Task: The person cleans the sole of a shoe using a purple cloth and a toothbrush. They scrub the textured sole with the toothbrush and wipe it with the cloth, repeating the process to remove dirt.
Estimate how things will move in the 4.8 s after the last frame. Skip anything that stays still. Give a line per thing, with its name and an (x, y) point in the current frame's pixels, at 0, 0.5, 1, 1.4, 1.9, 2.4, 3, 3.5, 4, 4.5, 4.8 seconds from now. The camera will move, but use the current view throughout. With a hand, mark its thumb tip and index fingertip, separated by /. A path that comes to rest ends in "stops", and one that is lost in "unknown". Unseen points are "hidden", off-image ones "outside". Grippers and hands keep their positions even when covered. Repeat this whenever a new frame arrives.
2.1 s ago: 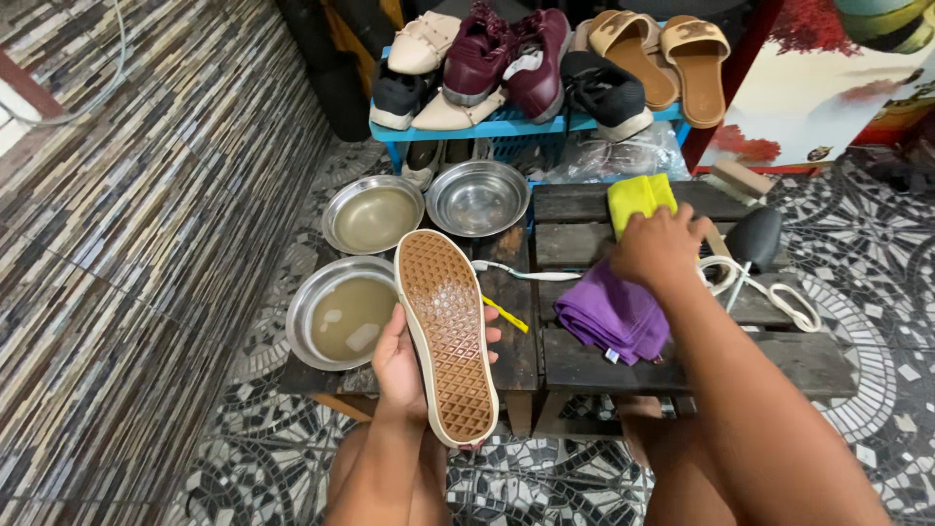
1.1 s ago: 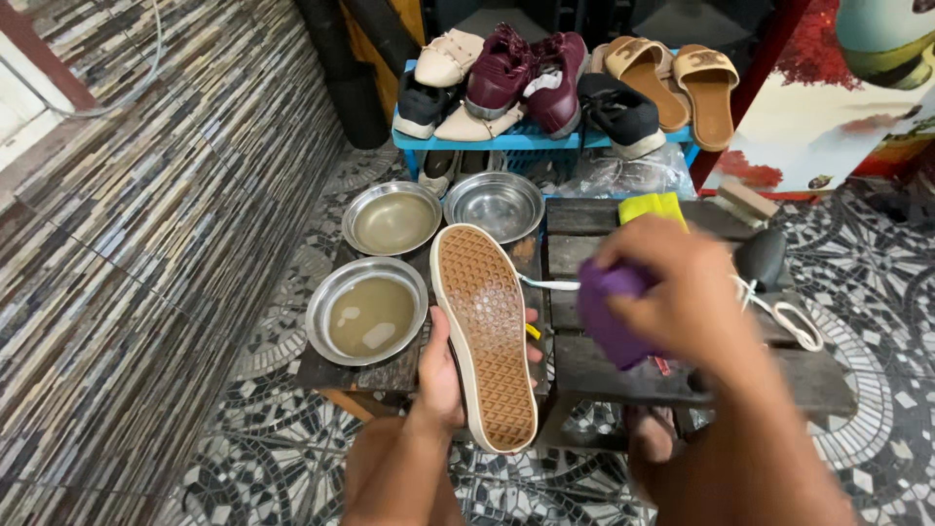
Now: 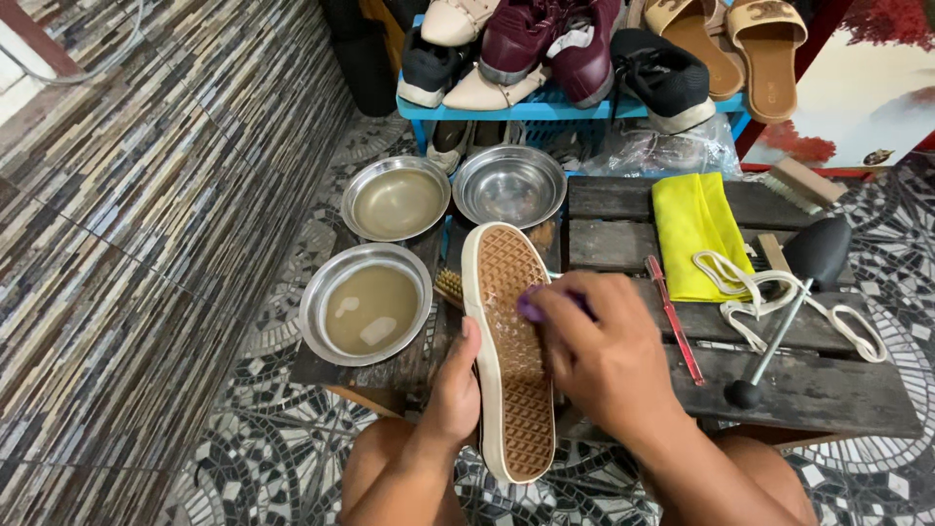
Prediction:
sneaker with brown waffle sole: (511, 348) (516, 360) (500, 353) (504, 349) (484, 347) (464, 343) (488, 347) (482, 331) stops
purple cloth: (544, 305) (597, 306) (588, 304) (604, 314) (580, 349) (581, 373) (594, 372) (600, 349) (629, 340) (579, 359) (568, 367)
left hand: (468, 322)/(521, 300) (486, 330)/(532, 295) (457, 310)/(526, 298) (466, 312)/(529, 298) (423, 309)/(540, 336) (403, 330)/(506, 308) (426, 332)/(537, 327) (432, 332)/(514, 302) (453, 349)/(469, 293) (442, 354)/(472, 370) (442, 346)/(475, 298)
right hand: (546, 310)/(533, 292) (521, 327)/(504, 306) (525, 404)/(507, 374) (534, 356)/(514, 339) (589, 335)/(561, 321) (580, 347)/(575, 328) (586, 349)/(616, 326) (529, 396)/(524, 368) (521, 385)/(520, 356) (525, 394)/(530, 349) (534, 388)/(570, 348)

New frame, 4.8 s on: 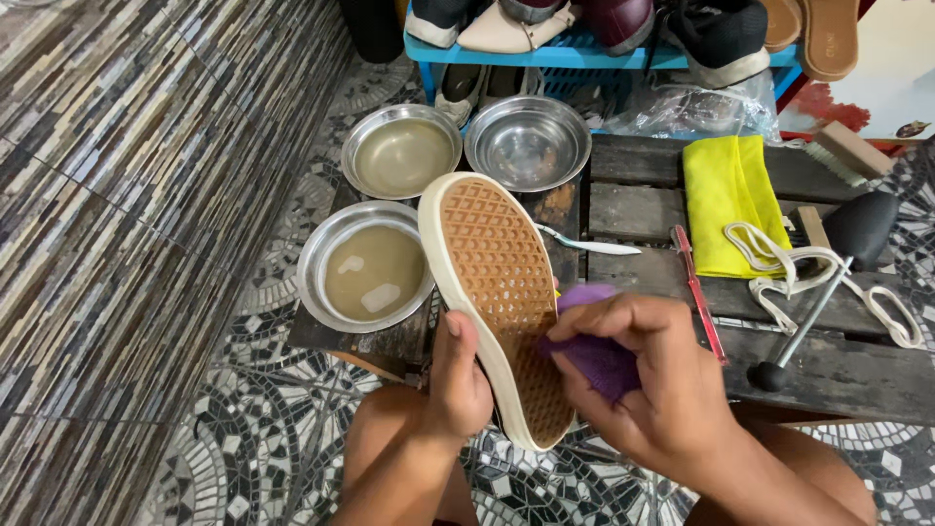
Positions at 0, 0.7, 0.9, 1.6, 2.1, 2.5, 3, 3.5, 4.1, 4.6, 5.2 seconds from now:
purple cloth: (596, 348) (599, 330) (600, 354) (628, 306) (586, 333) (601, 310) (591, 321) (612, 327) (665, 306) (605, 336) (582, 330)
left hand: (459, 320)/(494, 268) (473, 321)/(493, 261) (462, 320)/(486, 275) (470, 319)/(500, 261) (462, 316)/(493, 281) (463, 317)/(484, 257) (459, 313)/(481, 260) (423, 301)/(512, 265) (455, 317)/(492, 293) (429, 299)/(517, 259) (447, 311)/(479, 261)
right hand: (559, 370)/(604, 329) (532, 372)/(560, 379) (562, 342)/(641, 320) (536, 355)/(552, 369) (546, 343)/(613, 329) (537, 347)/(579, 371) (529, 362)/(573, 372) (577, 331)/(642, 325) (548, 340)/(562, 362) (559, 340)/(621, 333) (530, 371)/(592, 365)

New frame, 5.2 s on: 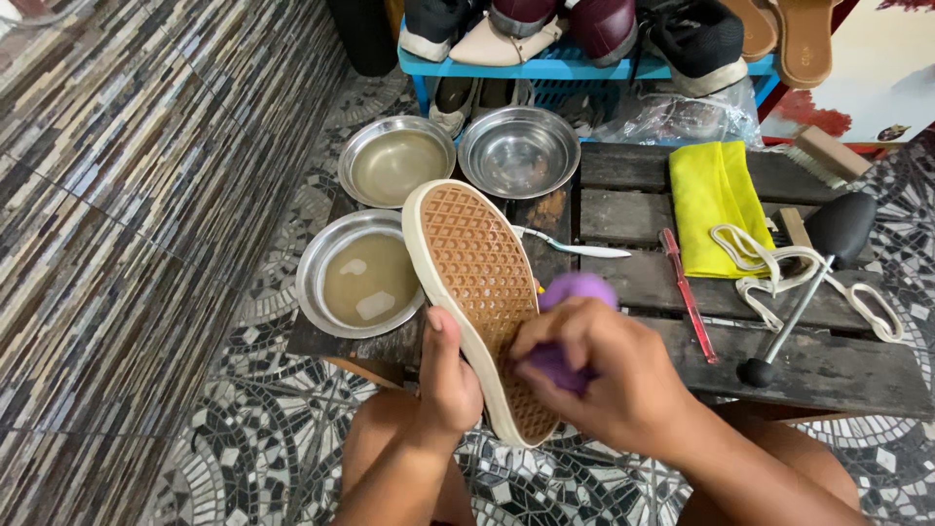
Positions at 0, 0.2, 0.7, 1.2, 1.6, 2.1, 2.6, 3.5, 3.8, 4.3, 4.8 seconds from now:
sneaker with brown waffle sole: (484, 310) (488, 313) (490, 312) (498, 321) (499, 322) (501, 328) (494, 316) (507, 323) (507, 320) (502, 324) (499, 320)
purple cloth: (570, 329) (589, 334) (645, 306) (624, 328) (613, 306) (643, 290) (597, 345) (586, 332) (609, 297) (591, 346) (616, 298)
left hand: (441, 315)/(471, 267) (436, 313)/(483, 262) (450, 322)/(484, 282) (434, 317)/(521, 283) (460, 351)/(454, 328) (462, 320)/(458, 246) (445, 312)/(463, 245) (469, 324)/(468, 250) (474, 315)/(465, 251) (460, 324)/(450, 261) (467, 321)/(460, 251)
right hand: (522, 370)/(580, 362) (547, 329)/(625, 322) (531, 343)/(559, 383) (595, 310)/(647, 269) (550, 342)/(583, 318) (551, 350)/(545, 372) (567, 317)/(636, 290) (545, 347)/(619, 334) (535, 348)/(560, 368) (546, 351)/(620, 343) (536, 351)/(568, 381)

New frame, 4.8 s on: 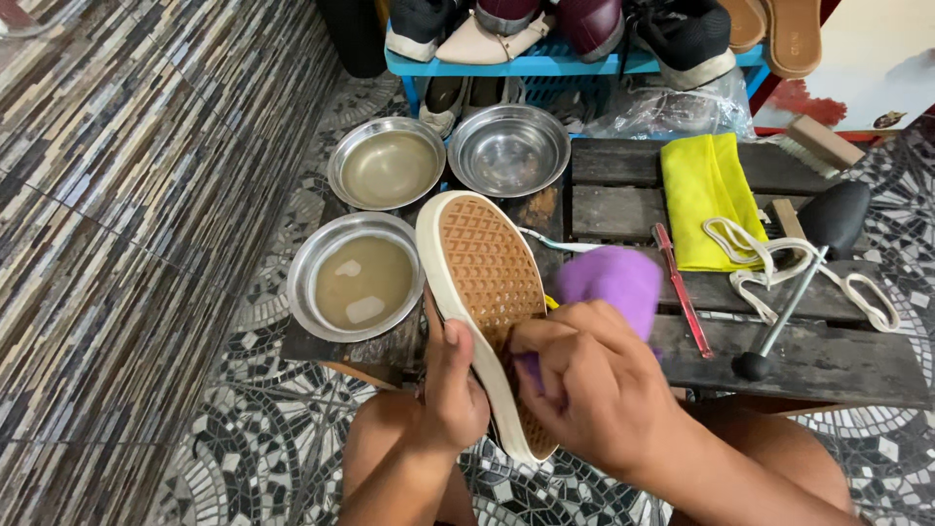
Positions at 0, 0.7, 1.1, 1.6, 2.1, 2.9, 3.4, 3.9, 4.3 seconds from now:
purple cloth: (605, 297) (574, 301) (560, 312) (601, 288) (633, 283) (608, 335) (606, 361) (578, 352) (657, 308)
left hand: (456, 323)/(449, 253) (450, 327)/(446, 251) (457, 327)/(450, 246) (453, 324)/(446, 246) (442, 320)/(438, 252) (422, 299)/(517, 270) (415, 308)/(541, 290) (421, 314)/(497, 257) (444, 325)/(449, 259)
right hand: (526, 352)/(558, 382) (527, 354)/(570, 371) (523, 349)/(562, 364) (527, 341)/(557, 367) (538, 333)/(557, 352) (571, 322)/(586, 267) (601, 283)/(623, 280) (542, 360)/(541, 333) (541, 344)/(533, 330)

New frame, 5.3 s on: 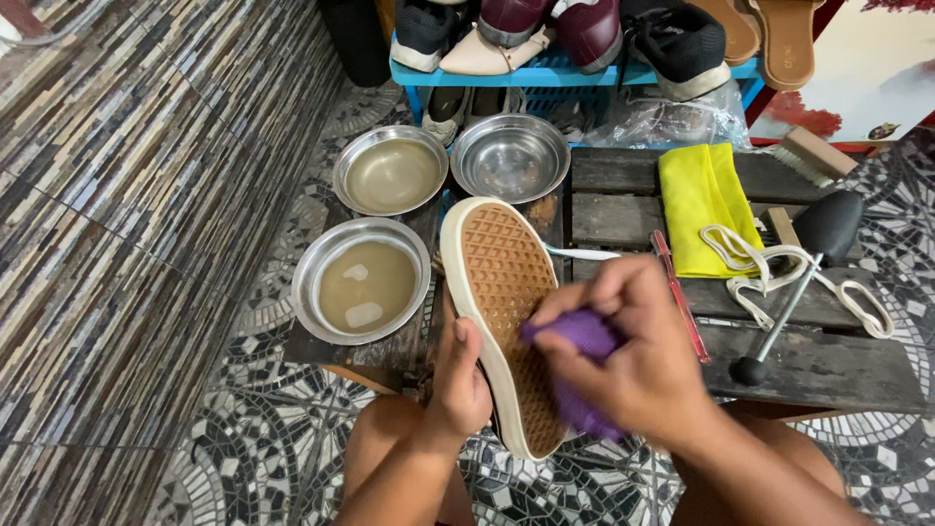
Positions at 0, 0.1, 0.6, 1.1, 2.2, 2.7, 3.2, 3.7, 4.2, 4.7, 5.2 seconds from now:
sneaker with brown waffle sole: (505, 324) (500, 326) (500, 321) (491, 326) (498, 328) (499, 326) (499, 332) (485, 327) (486, 327) (492, 326) (500, 331)
purple cloth: (581, 355) (601, 322) (659, 300) (592, 330) (603, 338) (615, 291) (597, 346) (591, 329) (614, 304) (640, 305) (612, 287)
left hand: (464, 323)/(469, 256) (448, 323)/(466, 272) (459, 321)/(460, 259) (441, 328)/(466, 264) (437, 315)/(488, 268) (455, 330)/(455, 270) (439, 319)/(492, 264) (417, 312)/(444, 277) (434, 324)/(454, 268) (455, 334)/(462, 254) (462, 331)/(483, 265)
right hand: (543, 341)/(602, 308) (564, 325)/(625, 291) (550, 324)/(559, 328) (555, 332)/(623, 304) (574, 324)/(629, 283) (550, 332)/(573, 308) (563, 325)/(622, 284) (555, 347)/(593, 294) (557, 343)/(583, 311) (551, 334)/(563, 365) (558, 315)/(587, 310)

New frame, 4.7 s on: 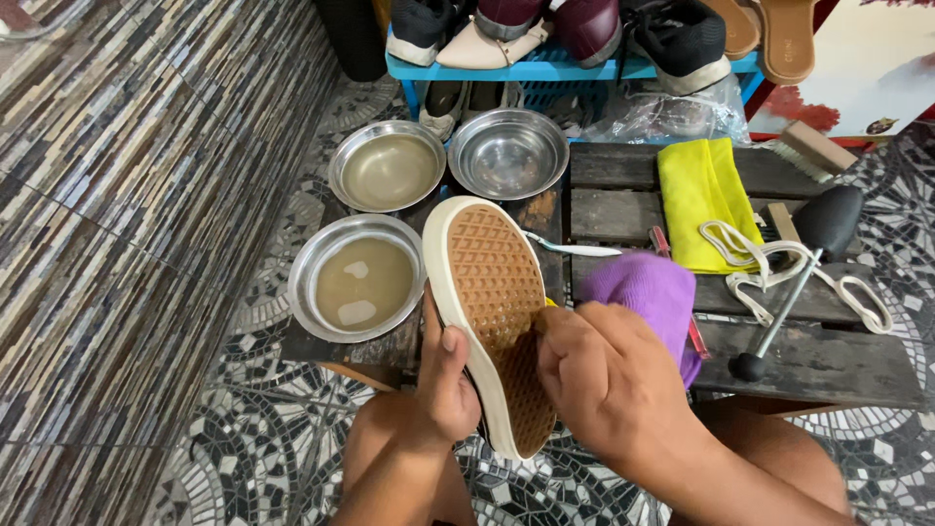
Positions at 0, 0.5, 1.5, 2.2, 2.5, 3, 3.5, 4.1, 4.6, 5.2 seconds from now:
sneaker with brown waffle sole: (492, 324) (501, 329) (514, 332) (510, 330) (511, 329) (506, 326) (499, 322) (486, 309) (493, 307) (498, 310)
purple cloth: (643, 302) (614, 284) (576, 347) (588, 325) (619, 312) (617, 354) (617, 348) (583, 366) (591, 342) (583, 342)
left hand: (455, 333)/(461, 251) (462, 329)/(483, 262) (478, 316)/(506, 263) (473, 318)/(487, 256) (479, 321)/(495, 257) (445, 292)/(540, 279) (437, 285)/(526, 264) (422, 296)/(504, 249) (442, 302)/(498, 265) (457, 324)/(492, 303)
right hand: (552, 332)/(565, 364) (559, 313)/(588, 307) (524, 361)/(562, 342) (525, 364)/(544, 342) (532, 372)/(526, 370) (603, 299)/(655, 242) (612, 323)/(617, 290) (538, 382)/(543, 346) (511, 377)/(515, 319) (506, 387)/(518, 379)

